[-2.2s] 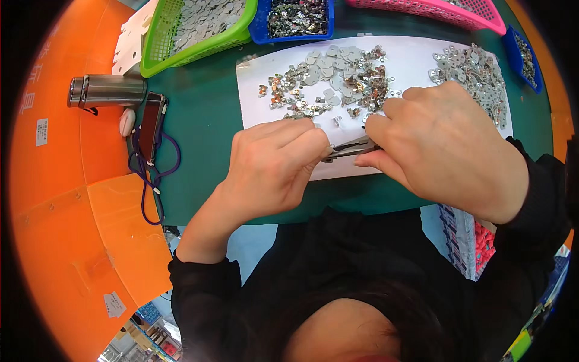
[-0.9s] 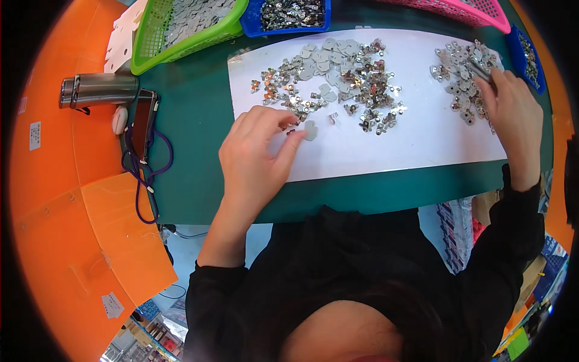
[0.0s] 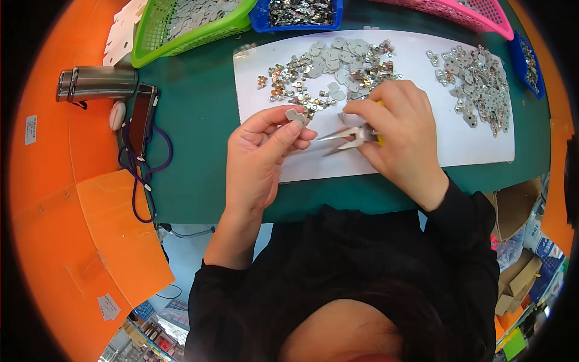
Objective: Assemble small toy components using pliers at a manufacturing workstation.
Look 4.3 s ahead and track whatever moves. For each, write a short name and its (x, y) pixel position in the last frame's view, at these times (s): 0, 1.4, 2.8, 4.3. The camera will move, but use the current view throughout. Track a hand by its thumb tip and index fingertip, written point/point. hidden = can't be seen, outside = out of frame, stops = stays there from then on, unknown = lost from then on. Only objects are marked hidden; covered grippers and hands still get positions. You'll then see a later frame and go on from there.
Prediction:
yellow-handled needle-nose pliers: (360, 135) (317, 155) (371, 141) (382, 174)
small grey plastic plate: (297, 118) (229, 133) (286, 133) (328, 134)
left hand: (294, 124)/(298, 108) (221, 131)/(233, 124) (293, 135)/(295, 117) (323, 129)/(330, 119)
right hand: (364, 126)/(357, 112) (329, 133)/(313, 128) (360, 125)/(353, 119) (361, 130)/(365, 122)

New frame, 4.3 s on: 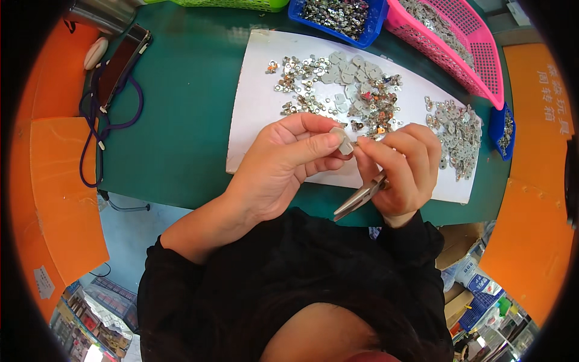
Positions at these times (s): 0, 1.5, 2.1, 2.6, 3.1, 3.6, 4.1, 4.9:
yellow-handled needle-nose pliers: (369, 190) (381, 191) (391, 187) (381, 197) (384, 175) (393, 196) (397, 166) (357, 172)
small grey plastic plate: (341, 141) (347, 145) (352, 158) (355, 167) (336, 156) (344, 158) (333, 137) (330, 147)
small metal contact clip: (356, 143) (355, 142) (357, 154) (361, 172) (342, 159) (353, 159) (341, 139) (338, 152)
left hand: (329, 134)/(334, 126) (330, 137)/(338, 134) (338, 159)/(339, 154) (341, 160)/(339, 157) (328, 153)/(338, 147) (338, 163)/(347, 157) (326, 137)/(335, 140) (328, 148)/(325, 147)
right hand: (358, 146)/(368, 140) (359, 145)/(364, 138) (351, 157)/(368, 147) (344, 168)/(356, 159) (368, 157)/(373, 146) (357, 162)/(367, 154) (395, 157)/(369, 184) (361, 170)/(368, 220)

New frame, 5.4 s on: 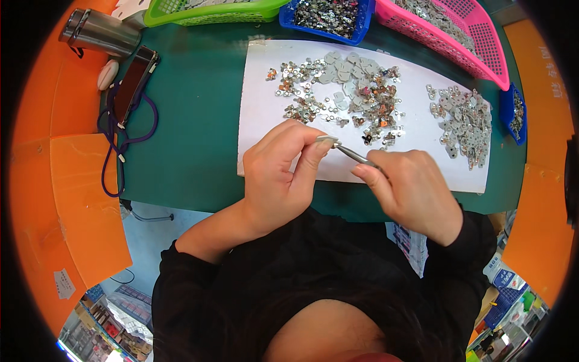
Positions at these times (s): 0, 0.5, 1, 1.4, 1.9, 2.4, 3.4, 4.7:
yellow-handled needle-nose pliers: (362, 159) (378, 154) (373, 153) (372, 171) (386, 174) (396, 168) (378, 210) (379, 156)
small grey plastic plate: (327, 140) (339, 154) (339, 152) (338, 167) (324, 153) (315, 140) (354, 164) (345, 151)
small metal contact clip: (335, 145) hidden hidden hidden (331, 155) (322, 144) hidden hidden
small metal contact clip: hidden hidden hidden hidden hidden hidden (360, 159) (348, 144)
left hand: (325, 141)/(322, 143) (332, 157)/(333, 151) (331, 157)/(329, 152) (334, 169)/(328, 170) (322, 159)/(325, 155) (312, 146)/(318, 142) (334, 161)/(344, 150) (337, 153)/(342, 137)
right hand: (363, 169)/(383, 178) (385, 171)/(411, 152) (378, 169)/(406, 154) (374, 184)/(401, 171) (380, 172)/(385, 154) (399, 147)/(393, 134) (371, 177)/(377, 161) (377, 156)/(387, 148)

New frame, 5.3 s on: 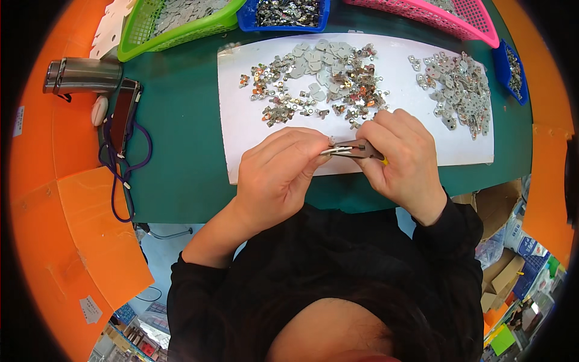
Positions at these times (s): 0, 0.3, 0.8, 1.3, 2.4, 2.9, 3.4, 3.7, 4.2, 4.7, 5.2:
yellow-handled needle-nose pliers: (364, 148) (350, 150) (364, 167) (351, 161) (372, 135) (361, 140) (359, 148) (390, 106) (383, 119) (382, 141) (382, 154)
small grey plastic plate: (335, 150) (321, 140) (310, 145) (312, 153) (317, 145) (320, 153) (323, 159) (311, 128) (323, 140) (319, 128) (323, 134)
left hand: (323, 151)/(323, 139) (317, 138)/(325, 140) (293, 133)/(290, 137) (304, 149)/(299, 152) (298, 140)/(297, 141) (307, 142)/(303, 144) (312, 153)/(313, 152) (305, 123)/(309, 130) (305, 122)/(326, 139) (315, 138)/(330, 116) (327, 151)/(335, 135)
right hand: (361, 149)/(369, 141) (336, 153)/(350, 149) (357, 183)/(380, 196) (347, 170)/(385, 201) (373, 152)/(402, 136) (371, 155)/(391, 131) (368, 158)/(385, 139) (363, 135)/(371, 115) (339, 136)/(332, 124) (341, 126)/(339, 116) (343, 137)/(346, 123)

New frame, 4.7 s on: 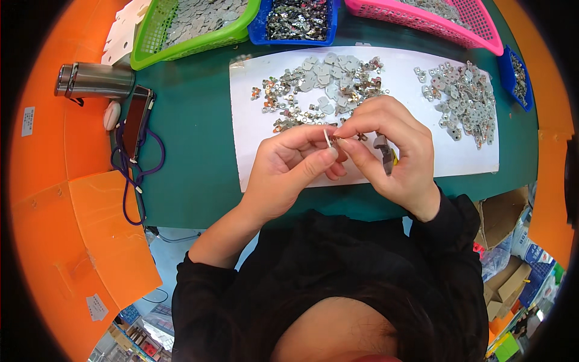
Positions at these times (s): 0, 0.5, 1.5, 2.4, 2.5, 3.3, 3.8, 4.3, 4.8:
yellow-handled needle-nose pliers: (387, 154) (387, 166) (438, 122) (415, 148) (410, 149) (368, 132) (381, 136) (387, 146) (390, 137)
small grey plastic plate: hidden hidden hidden (321, 107) (318, 107) (325, 151) (322, 138) (335, 145) (330, 139)
small metal contact clip: hidden hidden hidden (381, 135) (381, 139) (327, 134) (333, 130) (333, 134) (338, 129)
left hand: (325, 150)/(339, 129) (335, 163)/(343, 147) (304, 127)/(301, 111) (323, 112)/(320, 102) (316, 111)/(314, 100) (314, 153)/(315, 128) (312, 138)/(313, 123) (321, 140)/(323, 132) (317, 139)/(319, 133)
right hand: (349, 140)/(347, 131) (350, 150)/(353, 137) (425, 113)/(422, 110) (400, 137)/(395, 131) (399, 141)/(393, 134) (348, 135)/(350, 126) stops

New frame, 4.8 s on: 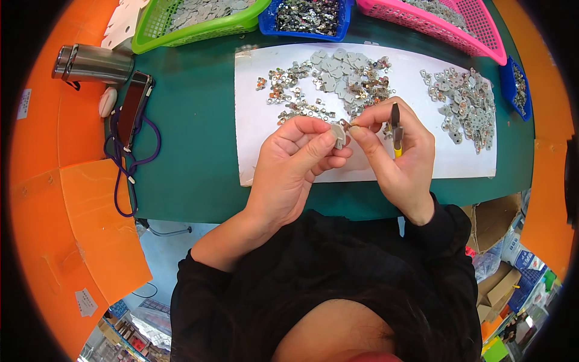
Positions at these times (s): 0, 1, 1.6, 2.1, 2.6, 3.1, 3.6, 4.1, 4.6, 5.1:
yellow-handled needle-nose pliers: (397, 136) (370, 145) (362, 144) (360, 138) (427, 118) (382, 145) (394, 153) (397, 186) (334, 165) (347, 196)
small grey plastic plate: hidden hidden hidden hidden hidden (312, 76) (336, 109) (352, 176) (283, 151) hidden
small metal contact clip: (346, 125) (332, 138) (326, 140) (334, 142) (343, 143) (343, 143) (343, 143) hidden hidden hidden
left hand: (324, 134)/(326, 128) (323, 147)/(327, 136) (327, 150)/(329, 144) (316, 126)/(314, 125) (329, 107)/(331, 93) (304, 79)/(306, 69) (317, 116)/(329, 91) (337, 180)/(344, 160) (274, 156)/(277, 146) (203, 272)/(205, 247)
right hand: (356, 132)/(362, 125) (349, 165)/(370, 140) (341, 162)/(363, 142) (346, 150)/(369, 131) (420, 123)/(407, 109) (368, 140)/(363, 125) (357, 147)/(362, 132) (351, 173)/(356, 168) (353, 161)/(329, 137) (338, 181)/(337, 178)

